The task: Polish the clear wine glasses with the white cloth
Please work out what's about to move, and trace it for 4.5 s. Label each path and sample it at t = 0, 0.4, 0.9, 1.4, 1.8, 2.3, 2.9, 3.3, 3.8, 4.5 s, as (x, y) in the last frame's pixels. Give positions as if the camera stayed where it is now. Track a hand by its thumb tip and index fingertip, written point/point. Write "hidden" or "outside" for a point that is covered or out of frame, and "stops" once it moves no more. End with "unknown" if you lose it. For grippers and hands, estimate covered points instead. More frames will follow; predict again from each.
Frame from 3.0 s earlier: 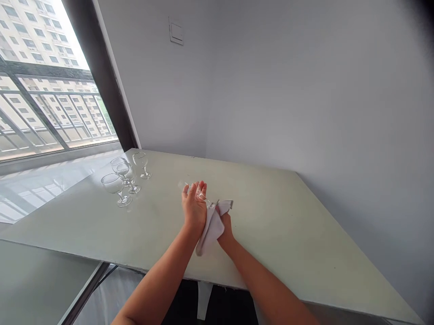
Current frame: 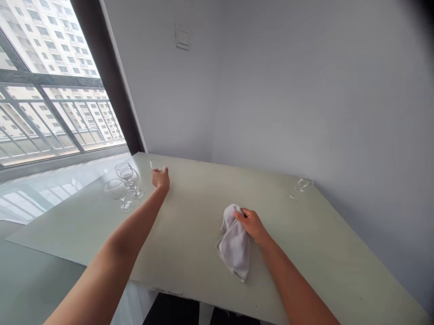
white cloth: (235, 242) (241, 227) (229, 216) (224, 237) (228, 258) (222, 247) (220, 214) (243, 233) (234, 238) (223, 234)
clear wine glass: (158, 169) (206, 185) (222, 205) (227, 216) (217, 233) (220, 227) (219, 223) (233, 214) (248, 206) (216, 202)
left hand: (166, 168)/(159, 169) (209, 192)/(203, 182) (223, 212)/(218, 194) (226, 220)/(227, 202) (220, 223)/(216, 238) (212, 226)/(209, 228) (207, 221)/(207, 225) (222, 225)/(226, 215) (238, 217)/(240, 205) (222, 197)/(219, 195)
right hand: (235, 213)/(239, 219) (254, 203)/(251, 203) (230, 219)/(226, 204) (230, 220)/(226, 219) (233, 242)/(228, 240) (225, 246)/(219, 240) (222, 235)/(213, 220) (246, 204)/(235, 208) (240, 211)/(232, 208) (226, 219)/(225, 220)

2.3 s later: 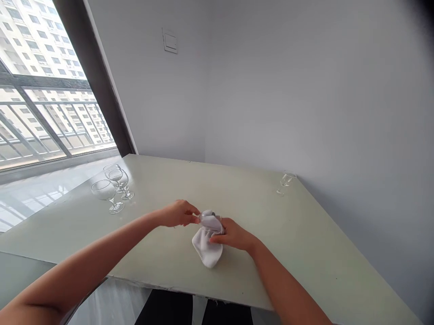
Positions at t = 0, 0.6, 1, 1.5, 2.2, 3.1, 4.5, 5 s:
white cloth: (209, 239) (207, 209) (229, 225) (221, 231) (211, 228) (208, 227) (217, 216) (228, 225)
clear wine glass: (206, 219) (206, 216) (220, 208) (234, 200) (205, 198) (202, 197) (267, 179) (267, 179)
left hand: (200, 220)/(197, 223) (196, 216)/(196, 220) (210, 219)/(215, 210) (225, 212)/(227, 200) (210, 193)/(208, 192) (213, 203)/(204, 185) (217, 213)/(221, 209) (156, 181)/(153, 177)
right hand: (212, 238)/(207, 233) (209, 227)/(201, 214) (233, 198)/(223, 203) (226, 205)/(219, 203) (215, 214)/(214, 215) (207, 207)/(206, 206) (234, 201)/(231, 209) (232, 210)/(234, 208)

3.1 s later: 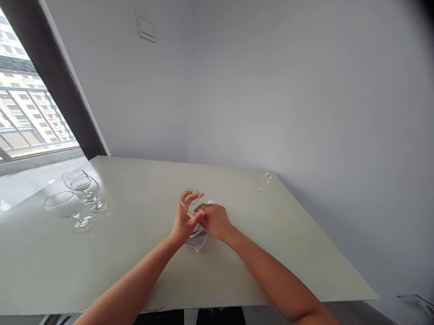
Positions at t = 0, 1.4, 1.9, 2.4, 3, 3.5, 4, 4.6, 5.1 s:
white cloth: (199, 235) (207, 221) (218, 229) (216, 234) (227, 212) (200, 226) (206, 227) (209, 232) (212, 229)
clear wine glass: (192, 204) (253, 180) stops
clear wine glass: (88, 191) (88, 191) (88, 191) (142, 194) (197, 197) (197, 208) (201, 212) (198, 221) (204, 218)
left hand: (204, 209)/(193, 191) (207, 218)/(211, 213) (136, 189)/(132, 184) unknown
right hand: (197, 214)/(196, 212) (223, 204)/(220, 211) (222, 213)/(223, 210) (219, 215)/(220, 212) (229, 197)/(231, 195) (197, 223)/(193, 210) (206, 220)/(203, 217) (208, 230)/(207, 228) (210, 229)/(208, 227)

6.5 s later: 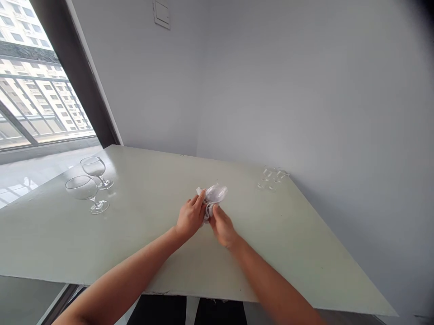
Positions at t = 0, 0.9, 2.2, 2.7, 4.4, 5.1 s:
white cloth: (210, 204) (212, 203) (197, 218) (199, 217) hidden (219, 212)
clear wine glass: (216, 194) (189, 193) (207, 183) (252, 176) stops
clear wine glass: (85, 192) (85, 192) (85, 192) (85, 192) (85, 192) (184, 191)
left hand: (205, 205)/(207, 191) (195, 192)/(193, 189) (206, 204)/(196, 182) (206, 207)/(207, 197) (100, 204)/(65, 205) (174, 201)/(175, 198)
right hand: (218, 202)/(207, 198) (210, 209)/(208, 211) (211, 192)/(210, 190) (248, 179)/(248, 179) unknown

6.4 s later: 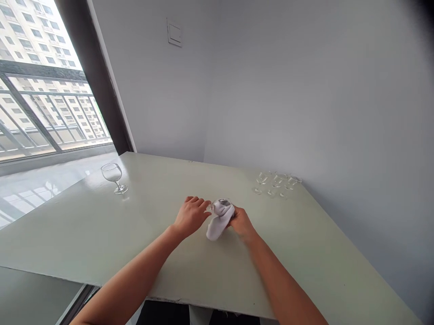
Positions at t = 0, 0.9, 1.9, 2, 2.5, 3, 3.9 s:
white cloth: (220, 219) (220, 232) (227, 204) (230, 210) (239, 200) (232, 210) (221, 222)
clear wine glass: (216, 209) (216, 216) (224, 210) (229, 219) (233, 197) (232, 198) (217, 201)
left hand: (211, 215)/(210, 211) (210, 218)/(203, 218) (215, 220)/(215, 217) (217, 221)/(221, 214) (223, 205)/(225, 189) (228, 218)/(225, 194) (222, 208)/(221, 195)
right hand: (221, 220)/(220, 219) (220, 231)/(215, 226) (224, 210)/(222, 211) (232, 203)/(228, 211) (247, 198)/(238, 195) (229, 206)/(222, 202) (219, 224)/(217, 222)

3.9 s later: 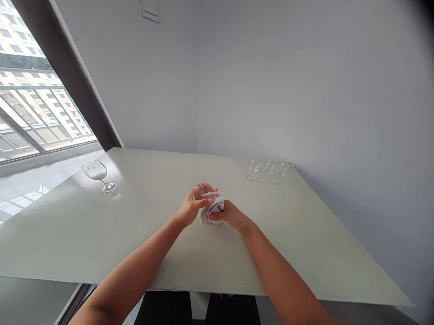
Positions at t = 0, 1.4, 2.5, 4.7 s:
white cloth: (212, 212) (211, 218) (221, 216) (215, 220)
clear wine glass: (207, 192) (187, 187) (255, 177) (269, 176)
left hand: (210, 198)/(210, 186) (202, 191)/(188, 180) (223, 221)/(225, 203) (119, 171)/(116, 170)
right hand: (210, 214)/(208, 213) (208, 214)/(209, 212) (243, 186)/(242, 190) (218, 209)/(223, 212)

